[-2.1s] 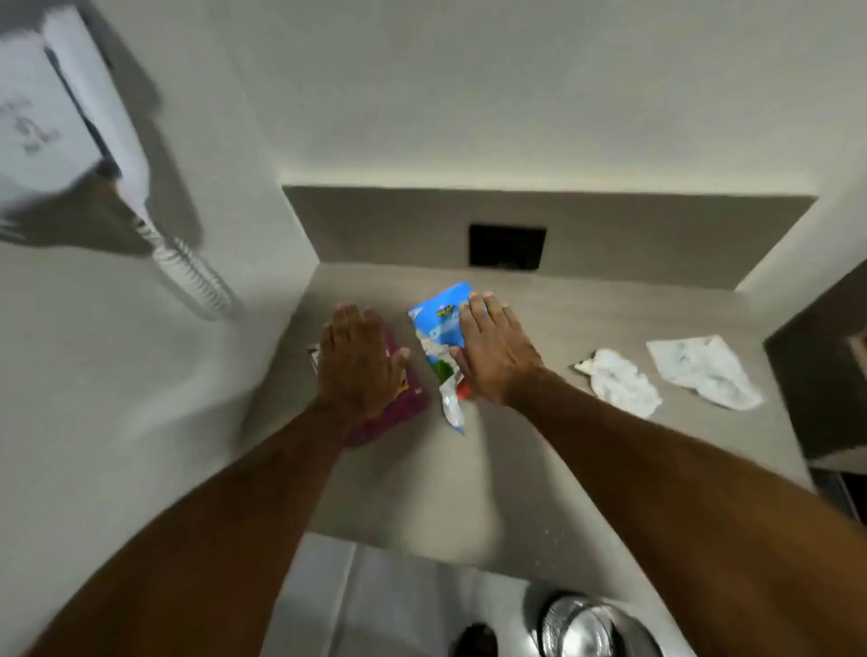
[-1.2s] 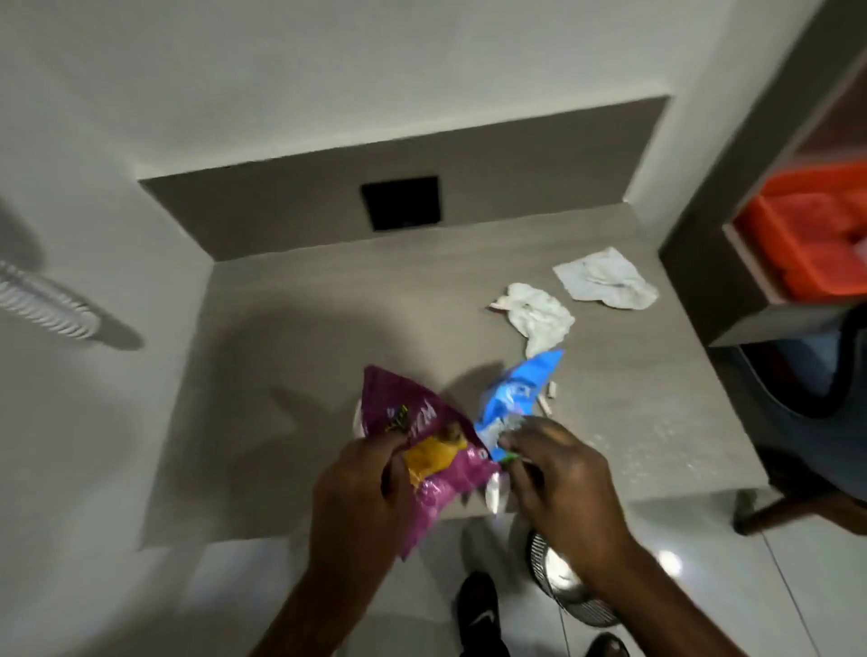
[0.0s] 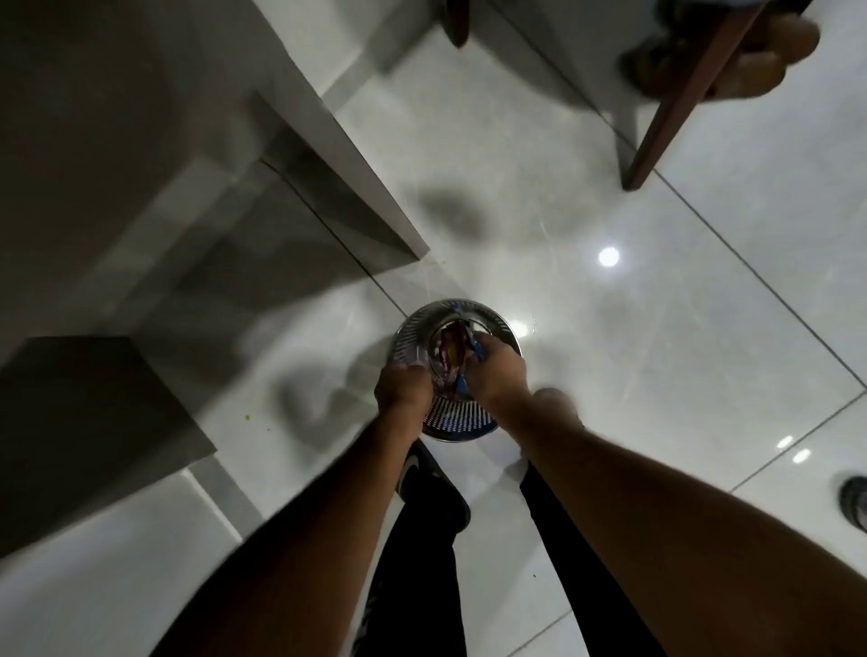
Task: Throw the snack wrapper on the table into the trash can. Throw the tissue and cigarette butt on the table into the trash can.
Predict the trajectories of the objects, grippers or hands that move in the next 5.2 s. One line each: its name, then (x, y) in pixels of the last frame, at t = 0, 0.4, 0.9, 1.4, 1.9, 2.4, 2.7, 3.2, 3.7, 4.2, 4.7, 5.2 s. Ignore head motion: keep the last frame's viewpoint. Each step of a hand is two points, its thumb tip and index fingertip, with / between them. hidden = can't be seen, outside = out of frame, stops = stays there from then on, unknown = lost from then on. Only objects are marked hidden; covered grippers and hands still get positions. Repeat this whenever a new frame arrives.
purple snack wrapper: (444, 355) (436, 355) (427, 355) stops
crumpled white tissue: outside outside outside hidden (418, 326) (452, 395) (456, 373) stops
flatter white tissue: hidden hidden hidden outside (497, 219) (474, 361) (476, 355) (481, 362) stops
left hand: (416, 361)/(412, 367) (439, 472)/(448, 349) unknown
right hand: (470, 352)/(464, 339) (705, 364)/(646, 354) unknown

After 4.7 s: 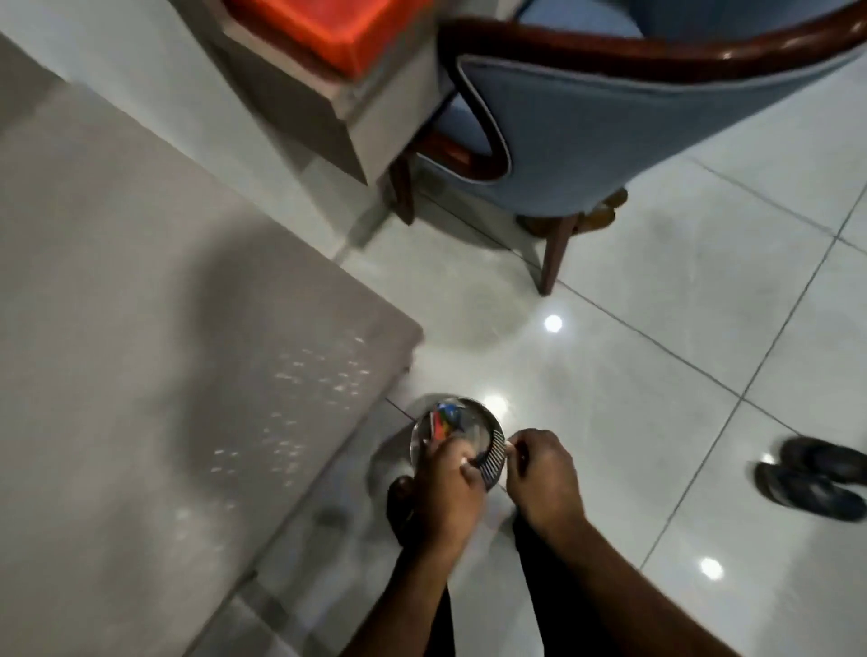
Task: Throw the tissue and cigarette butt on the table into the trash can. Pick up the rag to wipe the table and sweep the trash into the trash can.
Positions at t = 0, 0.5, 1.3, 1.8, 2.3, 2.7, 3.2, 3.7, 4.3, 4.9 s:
red-orange rag: (332, 14) (332, 14) (332, 14) outside outside (478, 238) (528, 437) (525, 434) (428, 257) (366, 489)
metal mesh trash can: (458, 442) (458, 442) (458, 442) (458, 442) (458, 442) (458, 442) (459, 444) (459, 448) (375, 596) outside
left hand: (466, 473)/(476, 462) (456, 466)/(454, 450) (226, 138)/(143, 129) (235, 184)/(145, 152) (236, 181)/(146, 146) (367, 223)/(305, 157) (456, 484)/(437, 484) (452, 509)/(455, 497) (397, 629)/(409, 615) outside
right hand: (512, 449)/(511, 455) (496, 458)/(493, 451) (385, 91)/(371, 72) outside outside (510, 216)/(512, 210) (525, 428)/(537, 431) (531, 435)/(517, 411) (475, 338)/(433, 273) (365, 603)/(304, 542)

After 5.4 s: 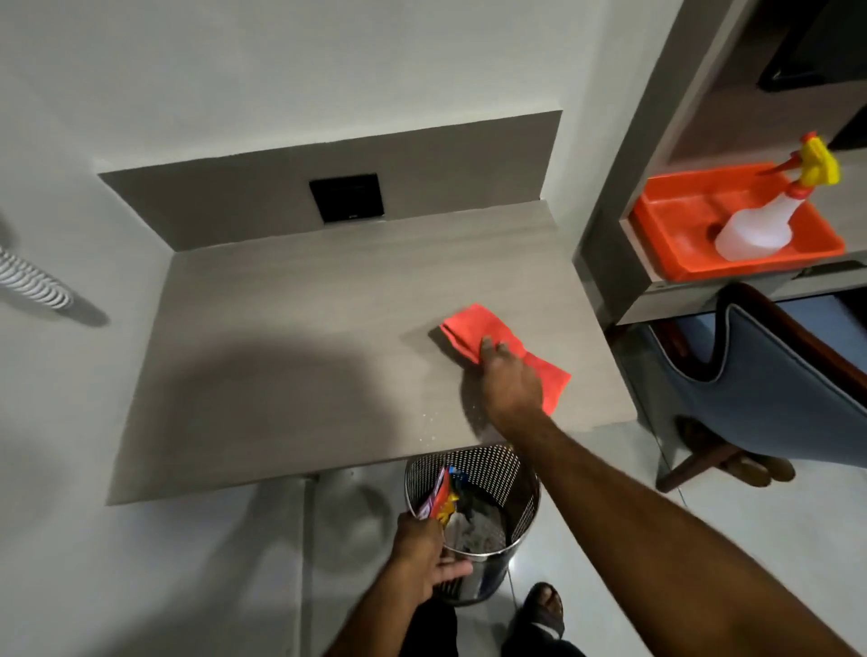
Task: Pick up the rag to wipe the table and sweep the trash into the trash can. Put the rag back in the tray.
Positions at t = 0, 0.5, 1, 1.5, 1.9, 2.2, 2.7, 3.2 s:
red-orange rag: (504, 355) (465, 472) (573, 503) (585, 547) (567, 539) (601, 505) (848, 360) (769, 214)
metal mesh trash can: (471, 512) (449, 556) (537, 502) (566, 516) (570, 521) (634, 508) (634, 508) hidden
left hand: (441, 519)/(450, 517) (432, 508)/(447, 520) (500, 546)/(495, 534) (521, 555)/(523, 542) (519, 552)/(521, 553) (596, 488)/(592, 503) outside (748, 167)/(762, 158)
right hand: (489, 367)/(491, 340) (457, 524)/(458, 514) (595, 515)/(580, 489) (576, 560)/(580, 534) (572, 550)/(582, 530) (605, 539)/(623, 514) (720, 405)/(820, 388) (778, 242)/(813, 234)

